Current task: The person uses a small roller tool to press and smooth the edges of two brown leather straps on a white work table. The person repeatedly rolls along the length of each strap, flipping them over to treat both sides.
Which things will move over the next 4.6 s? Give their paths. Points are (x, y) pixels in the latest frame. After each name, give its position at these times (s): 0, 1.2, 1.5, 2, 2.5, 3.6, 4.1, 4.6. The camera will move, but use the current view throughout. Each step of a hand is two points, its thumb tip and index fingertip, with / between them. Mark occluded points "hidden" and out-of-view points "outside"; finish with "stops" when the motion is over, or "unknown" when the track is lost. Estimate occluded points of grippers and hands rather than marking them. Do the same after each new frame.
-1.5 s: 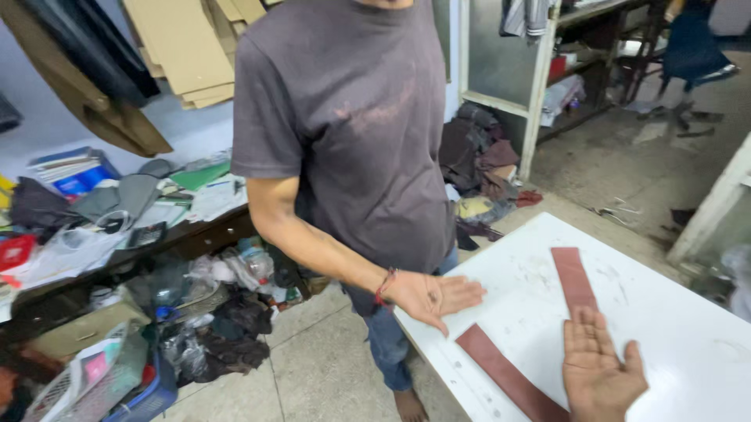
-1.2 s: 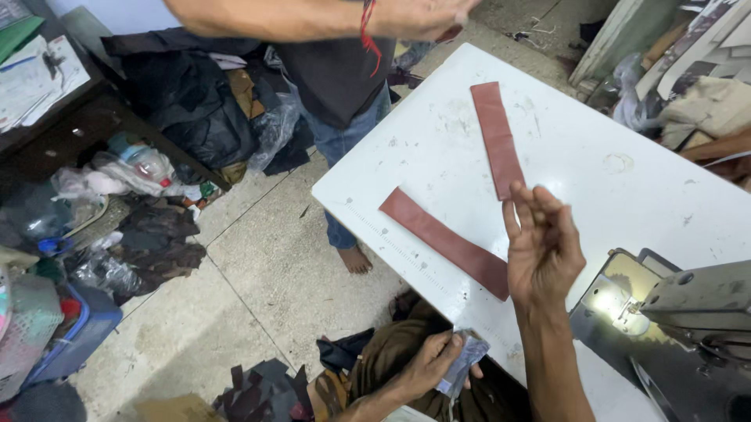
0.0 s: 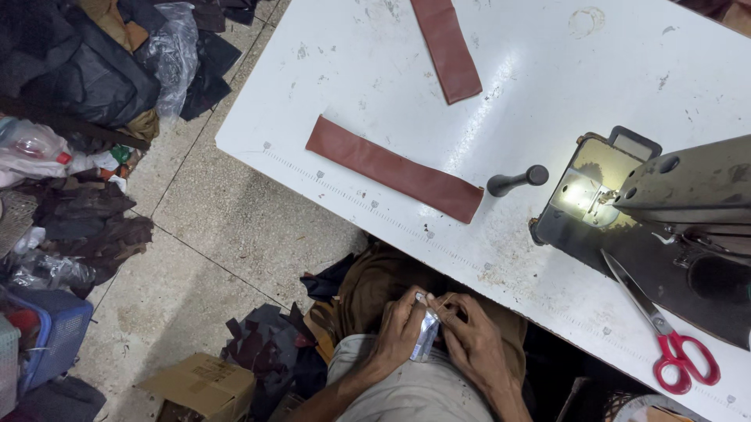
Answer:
small silvery-blue packet: (426, 332) (417, 345) (439, 378) outside outside hidden hidden hidden
left hand: (424, 301)/(427, 308) (419, 333)/(419, 327) (439, 379)/(440, 372) (495, 421)/(498, 417) outside (386, 333)/(385, 320) (382, 331)/(381, 320) (410, 345)/(415, 338)
right hand: (441, 326)/(430, 297) (421, 359)/(432, 331) (425, 393)/(443, 373) outside outside (491, 407)/(493, 401) (398, 333)/(401, 331) (441, 409)/(441, 404)

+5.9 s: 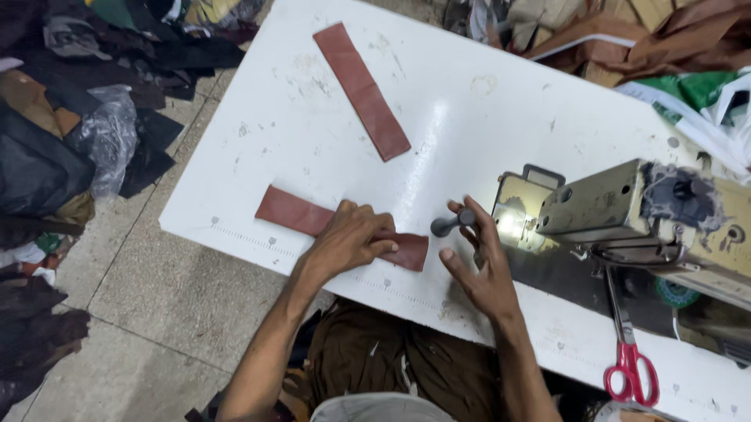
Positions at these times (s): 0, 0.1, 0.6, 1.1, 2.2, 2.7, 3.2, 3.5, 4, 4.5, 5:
brown leather strap: (340, 229) (340, 229) (337, 216) (340, 202) (306, 170) (291, 158) (343, 196) (345, 193) (347, 181) (350, 171) (350, 171)
black metal pressing tool: (453, 222) (448, 223) (431, 238) (435, 255) (443, 274) (340, 304) (454, 289) (469, 250) (426, 203) (418, 183) (418, 182)
left hand: (396, 251)/(389, 235) (398, 251)/(389, 234) (399, 241)/(388, 233) (402, 232)/(394, 226) (359, 177)/(352, 168) (341, 162)/(331, 157) (399, 229)/(395, 213) (401, 232)/(396, 215) (407, 216)/(403, 202) (395, 208)/(388, 189) (393, 207)/(385, 189)
right hand: (443, 255)/(469, 206) (438, 237)/(443, 207) (436, 249)/(434, 243) (427, 250)/(425, 241) (447, 283)/(449, 245) (338, 303)/(327, 280) (438, 309)/(440, 302) (470, 271)/(469, 266) (424, 216)/(427, 213) (431, 198)/(432, 199) (417, 198)/(418, 193)

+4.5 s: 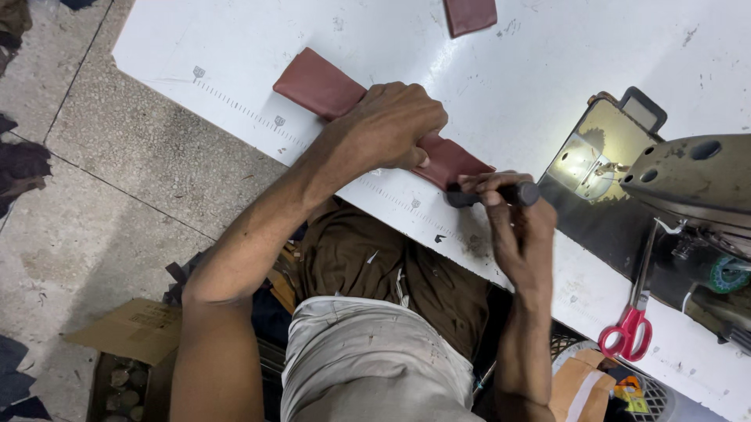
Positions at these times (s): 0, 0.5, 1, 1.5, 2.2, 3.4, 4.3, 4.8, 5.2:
brown leather strap: (385, 124) (383, 122) (383, 121) (376, 129) (376, 120) (446, 158) (439, 129) (437, 117) (441, 118)
black metal pressing tool: (493, 195) (510, 222) (483, 181) (453, 195) (473, 191) (505, 279) (501, 173) (464, 153) (443, 137)
left hand: (425, 169)/(421, 141) (422, 166)/(417, 140) (400, 151)/(391, 127) (401, 153)/(397, 125) (379, 135)/(369, 112) (438, 176)/(429, 154) (416, 143)/(408, 120) (398, 128)/(408, 97) (400, 132)/(406, 100)
right hand: (490, 197)/(488, 193) (477, 202)/(479, 194) (472, 181)/(470, 176) (436, 180)/(439, 169) (426, 172)/(428, 160) (479, 277)/(476, 268) (471, 167)/(467, 159) (454, 158)/(454, 153) (431, 146)/(431, 140)

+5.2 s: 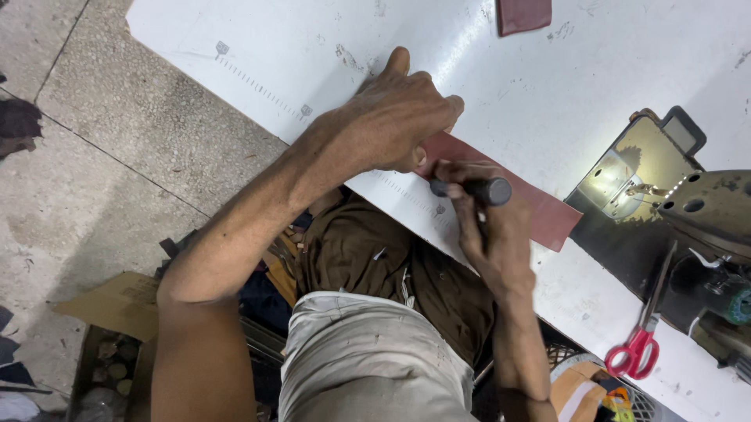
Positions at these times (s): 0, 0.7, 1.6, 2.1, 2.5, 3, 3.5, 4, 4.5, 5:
brown leather strap: (472, 171) (465, 170) (472, 179) (466, 186) (466, 184) (461, 181) (469, 182) (466, 176) (463, 164) (470, 167)
black metal pressing tool: (469, 188) (467, 183) (448, 167) (447, 175) (426, 166) (415, 177) (455, 120) (450, 114) (490, 132) (423, 126)
left hand: (418, 164)/(428, 132) (411, 138)/(440, 99) (394, 137)/(413, 46) (398, 144)/(410, 49) (401, 147)/(412, 52) (399, 118)/(408, 54) (398, 182)/(401, 157) (404, 179)/(404, 147) (405, 171)/(402, 133) (390, 167)/(386, 150)
right hand: (455, 195)/(456, 189) (449, 184)/(452, 176) (430, 164)/(435, 161) (427, 175)/(434, 169) (427, 180)/(436, 175) (420, 180)/(421, 174) (428, 133)/(439, 124) (419, 126)/(430, 128) (457, 124)/(463, 108) (406, 131)/(413, 125)

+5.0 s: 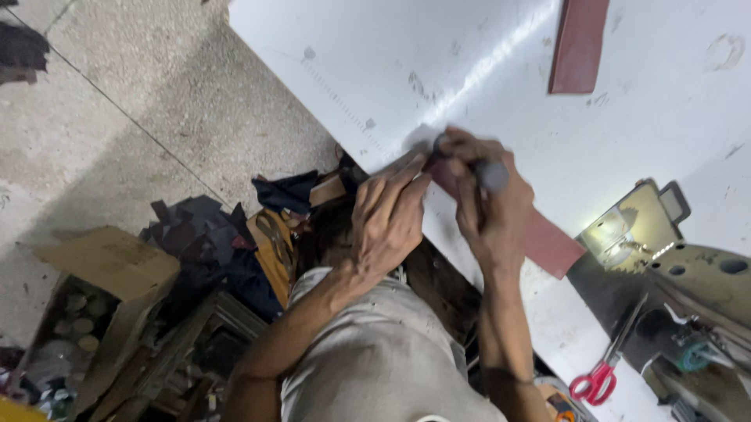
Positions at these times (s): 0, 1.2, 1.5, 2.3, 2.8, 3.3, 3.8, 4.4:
brown leather strap: (502, 206) (489, 179) (451, 175) (376, 81) (377, 77) (380, 78) (379, 82) (459, 87)
black metal pressing tool: (469, 162) (564, 266) (543, 256) (529, 225) (516, 194) (468, 189) (445, 204) (567, 237)
left hand: (420, 187)/(421, 171) (440, 165)/(435, 154) (404, 230)/(389, 227) (426, 155)/(425, 109) (424, 170)/(433, 101) (407, 178)/(433, 101) (377, 124)/(429, 90) (438, 51)/(421, 17)
right hand: (453, 163)/(460, 159) (567, 266)/(567, 258) (548, 255)/(546, 247) (521, 229)/(518, 221) (488, 189)/(487, 183) (450, 194)/(454, 184) (433, 205)/(438, 190) (560, 228)/(550, 223)

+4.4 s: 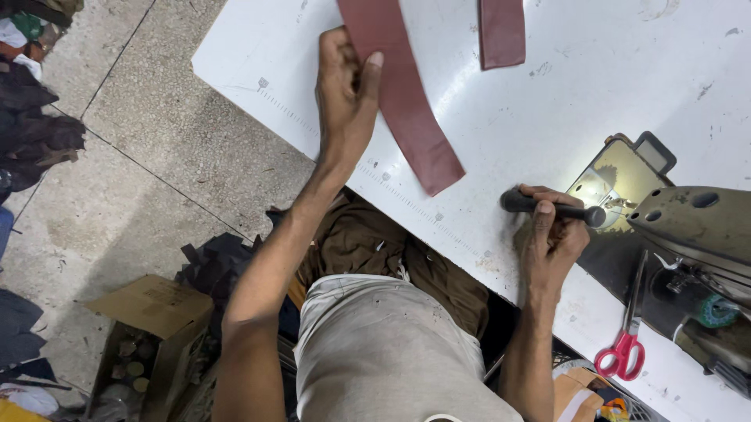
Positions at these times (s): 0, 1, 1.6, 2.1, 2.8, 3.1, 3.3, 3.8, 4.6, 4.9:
brown leather strap: (399, 84) (385, 90) (410, 122) (411, 120) (411, 118) (415, 176) (411, 160) (410, 160) (411, 130) (385, 153)
black metal pressing tool: (553, 209) (521, 167) (574, 235) (481, 185) (458, 175) (570, 212) (575, 227) (507, 171) (581, 169) (554, 201)
left hand: (384, 59)/(364, 35) (420, 147)/(421, 87) (436, 184)/(436, 129) (404, 165)/(427, 127) (387, 136)/(406, 125) (417, 158)/(417, 152) (439, 147)/(457, 99) (387, 170)/(396, 150) (396, 101)/(420, 82) (426, 152)/(422, 166)
right hand: (542, 200)/(535, 198) (501, 167)/(501, 161) (548, 230)/(549, 216) (484, 187)/(482, 180) (451, 178)/(446, 173) (546, 209)/(534, 204) (560, 226)/(553, 215) (484, 173)/(490, 163) (572, 162)/(566, 159) (555, 193)/(545, 187)

